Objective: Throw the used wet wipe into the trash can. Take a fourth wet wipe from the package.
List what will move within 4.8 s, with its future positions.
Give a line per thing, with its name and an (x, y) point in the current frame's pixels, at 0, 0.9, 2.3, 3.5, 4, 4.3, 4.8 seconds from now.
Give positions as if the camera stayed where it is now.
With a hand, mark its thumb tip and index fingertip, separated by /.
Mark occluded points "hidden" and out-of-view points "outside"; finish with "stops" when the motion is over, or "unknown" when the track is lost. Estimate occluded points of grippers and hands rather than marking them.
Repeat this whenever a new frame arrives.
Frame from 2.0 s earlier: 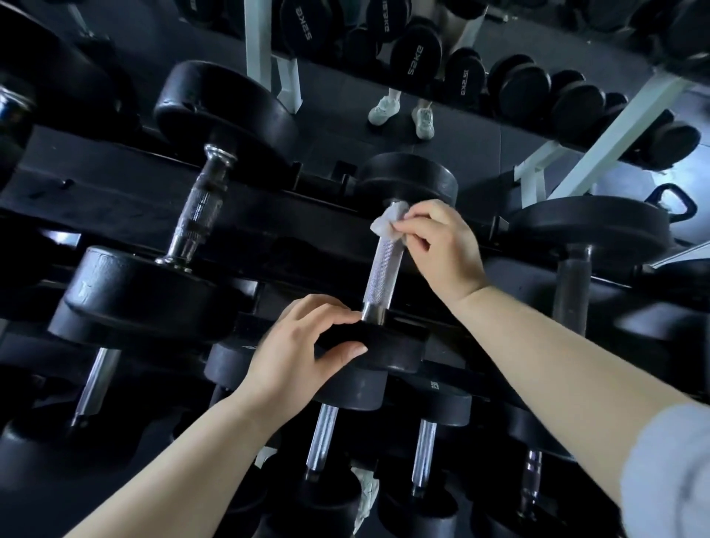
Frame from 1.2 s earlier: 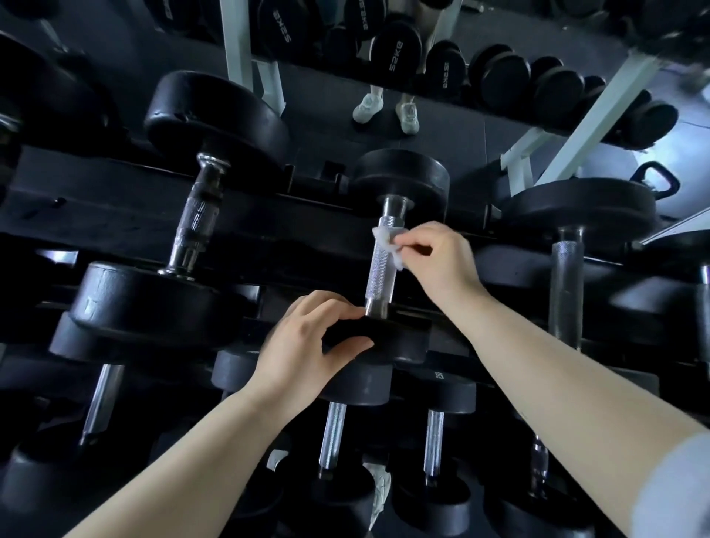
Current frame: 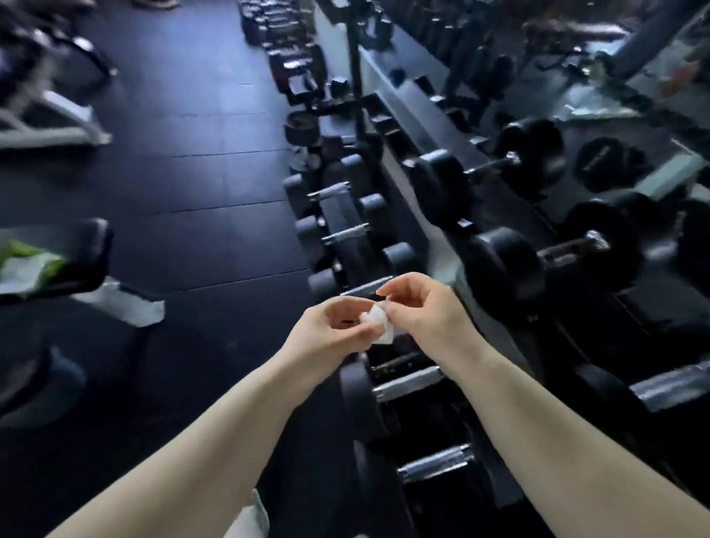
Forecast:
white wet wipe: (378, 323) outside hidden hidden hidden hidden hidden
white wet wipe: hidden outside outside (222, 344) (491, 309) (571, 262) (579, 230)
left hand: (397, 329)/(394, 318) outside outside (238, 330)/(229, 339) (447, 253)/(465, 252) (498, 244)/(515, 225) (510, 243)/(514, 235)
right hand: (373, 302)/(374, 299) outside outside (246, 353)/(229, 335) (515, 347)/(506, 322) (583, 306)/(578, 287) (565, 247)/(563, 243)

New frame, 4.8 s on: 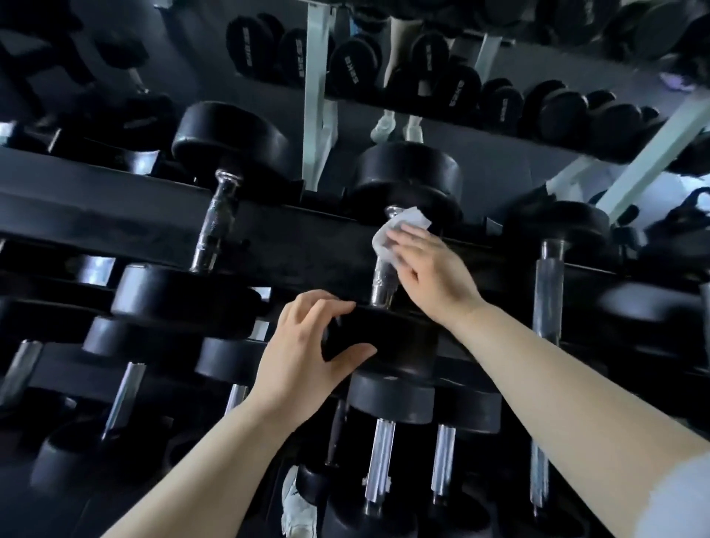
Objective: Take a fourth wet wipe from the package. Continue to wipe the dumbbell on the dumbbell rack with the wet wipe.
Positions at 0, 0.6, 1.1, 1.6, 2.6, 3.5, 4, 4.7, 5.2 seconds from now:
white wet wipe: (397, 232) (384, 252) (378, 266) (397, 233) (399, 247) (412, 269) (403, 230) (385, 293) (408, 300)
right hand: (397, 255)/(386, 246) (383, 268)/(372, 285) (389, 280)/(373, 284) (404, 229)/(394, 227) (399, 256)/(394, 254) (402, 267)/(405, 267) (399, 231)/(393, 230) (386, 292)/(381, 296) (395, 309)/(399, 303)

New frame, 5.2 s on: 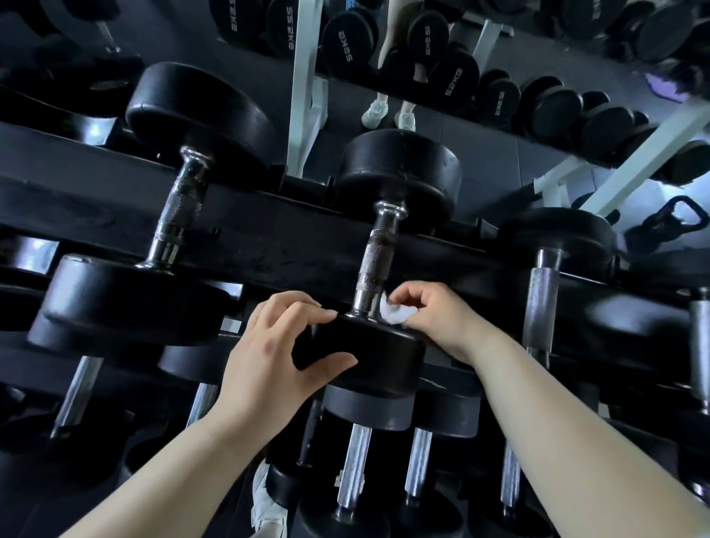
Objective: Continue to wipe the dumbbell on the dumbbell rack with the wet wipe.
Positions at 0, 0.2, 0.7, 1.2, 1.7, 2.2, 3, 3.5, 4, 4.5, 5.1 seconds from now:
white wet wipe: (395, 311) (417, 273) (372, 248) (349, 289) (365, 248) (345, 282) (411, 248) (400, 264) (395, 279) (419, 286) (395, 288)
left hand: (353, 355)/(338, 311) (354, 357)/(339, 312) (353, 356)/(334, 311) (352, 354)/(336, 312) (351, 353)/(335, 312) (351, 356)/(334, 314) (377, 339)/(373, 317) (371, 351)/(377, 305) (379, 342)/(371, 310) (378, 344)/(373, 310) (362, 344)/(369, 311)
right hand: (379, 316)/(385, 312) (415, 285)/(420, 263) (391, 259)/(373, 254) (342, 271)/(339, 275) (384, 243)/(368, 256) (358, 278)/(348, 286) (399, 238)/(396, 243) (405, 271)/(388, 249) (396, 291)/(382, 272) (424, 281)/(425, 268) (391, 273)/(391, 271)

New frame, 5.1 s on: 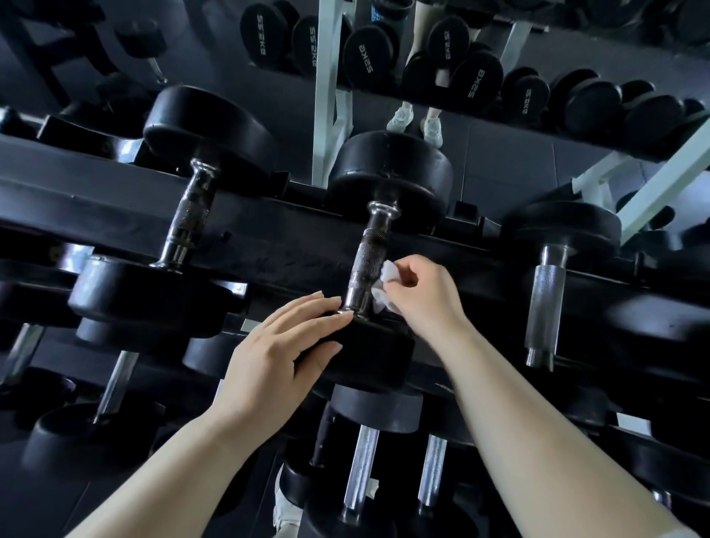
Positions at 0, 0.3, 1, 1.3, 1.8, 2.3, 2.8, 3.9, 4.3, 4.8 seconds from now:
white wet wipe: (386, 286) (390, 257) (372, 269) (241, 235) (167, 203) (141, 244) (157, 224) (173, 203) (161, 219) (159, 206)
left hand: (339, 337)/(350, 306) (339, 336)/(349, 303) (319, 341)/(334, 311) (110, 282)/(132, 259) (77, 281)/(88, 249) (79, 277)/(90, 247) stops
right hand: (382, 271)/(382, 269) (392, 247)/(382, 270) (385, 282)/(355, 271) (250, 231)/(222, 223) (180, 207)/(185, 223) (141, 222)/(161, 240) (179, 213)/(170, 217) (187, 214)/(188, 214) (186, 219)/(178, 216) (179, 198)/(173, 197)

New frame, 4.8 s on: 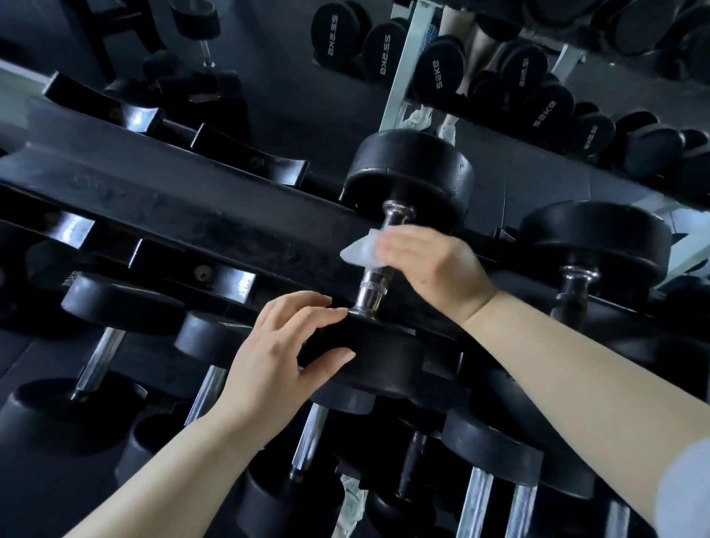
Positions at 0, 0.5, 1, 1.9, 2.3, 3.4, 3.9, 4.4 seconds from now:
white wet wipe: (363, 251) (423, 263) (405, 274) (382, 210) (363, 231) (393, 304) (394, 305) (419, 293)
right hand: (391, 246)/(375, 242) (418, 272)/(412, 249) (408, 279)/(402, 264) (398, 223)/(384, 229) (395, 224)/(355, 230) (400, 314)/(393, 318) (394, 294)/(390, 319) (430, 303)/(415, 284)

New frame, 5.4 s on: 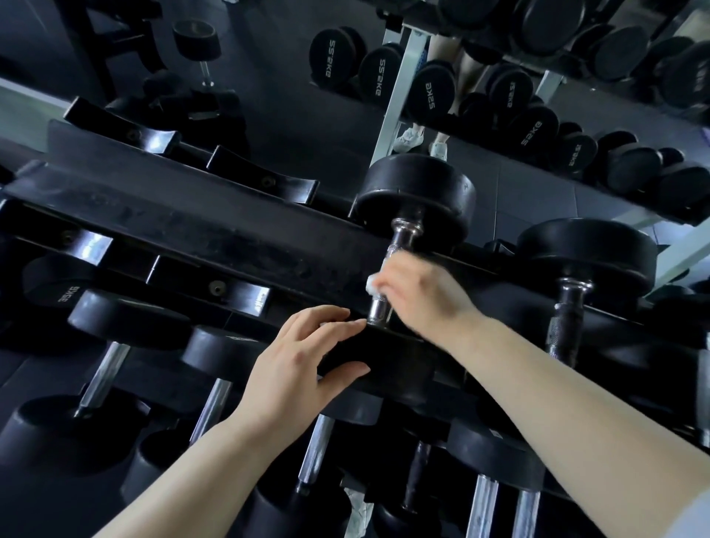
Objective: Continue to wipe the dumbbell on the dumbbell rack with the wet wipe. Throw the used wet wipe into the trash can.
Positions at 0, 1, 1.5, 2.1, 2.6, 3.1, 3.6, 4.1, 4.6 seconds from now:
white wet wipe: (375, 285) (396, 282) (414, 282) (405, 248) (379, 252) (370, 304) (426, 332) outside hidden
left hand: (369, 363)/(369, 320) (366, 363)/(367, 317) (368, 365)/(367, 315) (371, 366)/(366, 312) (369, 366)/(368, 315) (367, 363)/(366, 318) (370, 325)/(376, 331) outside/(450, 532) unknown
right hand: (380, 283)/(375, 294) (415, 277)/(399, 275) (418, 270)/(415, 269) (403, 243)/(399, 230) (385, 244)/(382, 253) (382, 300)/(369, 302) (419, 327)/(421, 317) outside unknown

